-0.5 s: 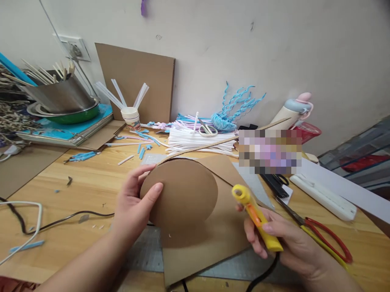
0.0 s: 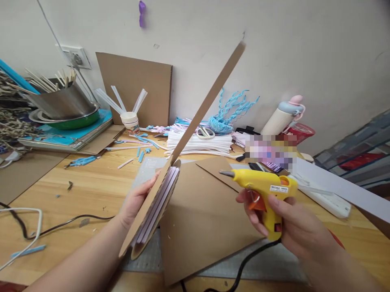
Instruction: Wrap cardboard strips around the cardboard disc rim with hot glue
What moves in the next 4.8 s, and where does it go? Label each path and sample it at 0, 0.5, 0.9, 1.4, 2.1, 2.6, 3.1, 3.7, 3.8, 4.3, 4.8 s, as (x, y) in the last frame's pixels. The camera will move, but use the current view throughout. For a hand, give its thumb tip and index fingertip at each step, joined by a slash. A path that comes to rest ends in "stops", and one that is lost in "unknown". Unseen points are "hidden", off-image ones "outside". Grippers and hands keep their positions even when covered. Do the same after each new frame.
cardboard disc with attached strip: (152, 209) (162, 201) (171, 194) (176, 198) (175, 201) stops
yellow hot glue gun: (266, 191) (263, 188) (273, 203) (238, 196) (228, 199) (211, 193) (218, 198) (227, 201) (228, 202) (228, 203) (225, 204)
right hand: (265, 194)/(246, 192) (255, 196)/(234, 196) (285, 220)/(253, 212) (240, 206)/(228, 210) (226, 212)/(218, 216) (228, 201)/(220, 215) (232, 211)/(222, 219) (240, 207)/(231, 222) (239, 209)/(230, 223) (237, 212)/(230, 228) (230, 211)/(232, 226)

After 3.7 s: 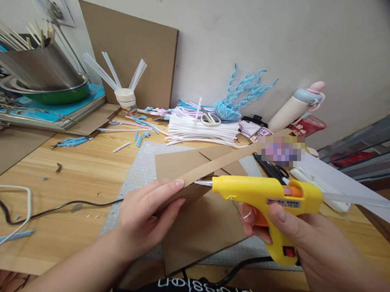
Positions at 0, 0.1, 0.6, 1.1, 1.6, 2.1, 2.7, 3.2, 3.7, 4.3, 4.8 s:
yellow hot glue gun: (274, 204) (272, 205) (269, 205) (271, 209) (274, 214) (277, 197) (279, 198) (277, 198) (277, 197) (274, 195) (274, 195)
right hand: (259, 203)/(243, 217) (257, 205)/(241, 217) (254, 208)/(240, 223) (248, 207)/(243, 221) (243, 214)/(242, 224) (257, 201)/(245, 223) (252, 197)/(241, 201) (254, 200)/(243, 202) (255, 196)/(243, 204) (247, 193)/(244, 204) (250, 199)/(259, 220)

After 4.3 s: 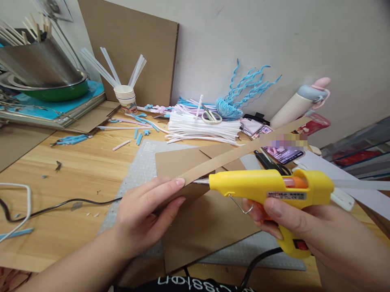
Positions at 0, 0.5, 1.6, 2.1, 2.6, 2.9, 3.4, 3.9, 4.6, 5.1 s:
yellow hot glue gun: (278, 195) (278, 194) (284, 194) (286, 193) (286, 194) (286, 192) (287, 191) (288, 191) stops
right hand: (249, 192)/(246, 203) (253, 198)/(261, 220) (262, 198)/(250, 212) (266, 195)/(265, 219) (266, 193)/(273, 221) (265, 190)/(256, 208) (268, 192)/(267, 217) (268, 191)/(274, 221) (273, 190)/(278, 218) (271, 188)/(281, 221)

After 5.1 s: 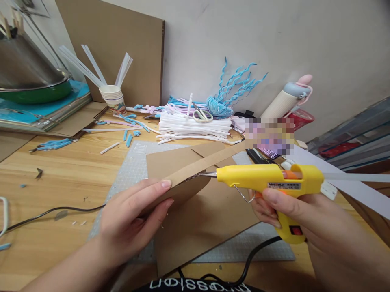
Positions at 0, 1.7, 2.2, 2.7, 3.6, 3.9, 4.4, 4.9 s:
cardboard disc with attached strip: (174, 192) (175, 198) (171, 191) (162, 189) (188, 198) (195, 200) (165, 199) (163, 191)
yellow hot glue gun: (276, 187) (369, 202) (366, 232) (309, 211) (255, 190) (247, 195) (269, 204) (296, 217)
left hand: (165, 198)/(171, 183) (165, 204)/(176, 189) (161, 208)/(176, 213) (144, 191)/(143, 180) unknown
right hand: (257, 185)/(268, 216) (383, 197)/(333, 212) (346, 230)/(315, 221) unknown

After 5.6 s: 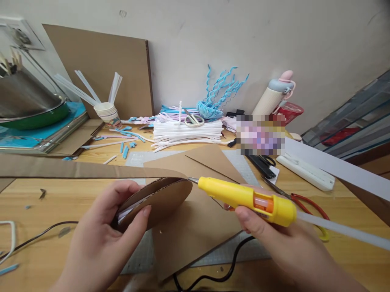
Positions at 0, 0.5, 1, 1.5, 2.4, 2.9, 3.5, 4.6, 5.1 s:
yellow hot glue gun: (250, 200) (246, 200) (246, 202) (243, 214) (249, 202) (249, 202) (249, 205) (245, 211) (242, 215)
left hand: (149, 202)/(138, 193) (151, 207)/(141, 193) (154, 204)/(142, 193) (150, 205)/(141, 192) (147, 205)/(145, 193) (148, 207)/(145, 194) (150, 207)/(146, 194) (149, 207)/(148, 195) (149, 207)/(148, 197)
right hand: (231, 206)/(237, 222) (230, 205)/(229, 216) (229, 204)/(223, 209) (221, 215)/(237, 227) (230, 203)/(223, 203) (229, 204)/(224, 207) (226, 208)/(218, 205) (220, 216)/(213, 209) (215, 221)/(222, 245)

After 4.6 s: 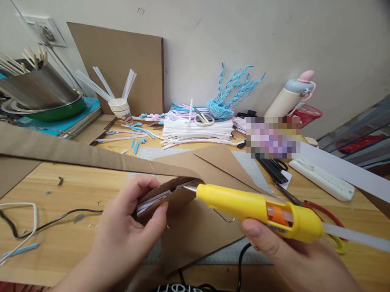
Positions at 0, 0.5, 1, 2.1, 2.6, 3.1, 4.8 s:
cardboard disc with attached strip: (169, 200) (169, 201) (169, 200) (179, 194) (186, 198) (189, 200) (182, 200)
yellow hot glue gun: (261, 213) (258, 216) (254, 234) (236, 195) stops
left hand: (162, 200)/(161, 189) (162, 201)/(161, 191) (160, 203)/(157, 191) (157, 194)/(154, 182) (133, 217)/(110, 203) (120, 200)/(171, 184) (123, 210)/(145, 194)
right hand: (235, 215)/(226, 207) (230, 219)/(236, 244) (226, 243)/(238, 255) (233, 194)/(215, 181) (218, 193)/(219, 171) (218, 195)/(214, 176) (223, 197)/(201, 188)

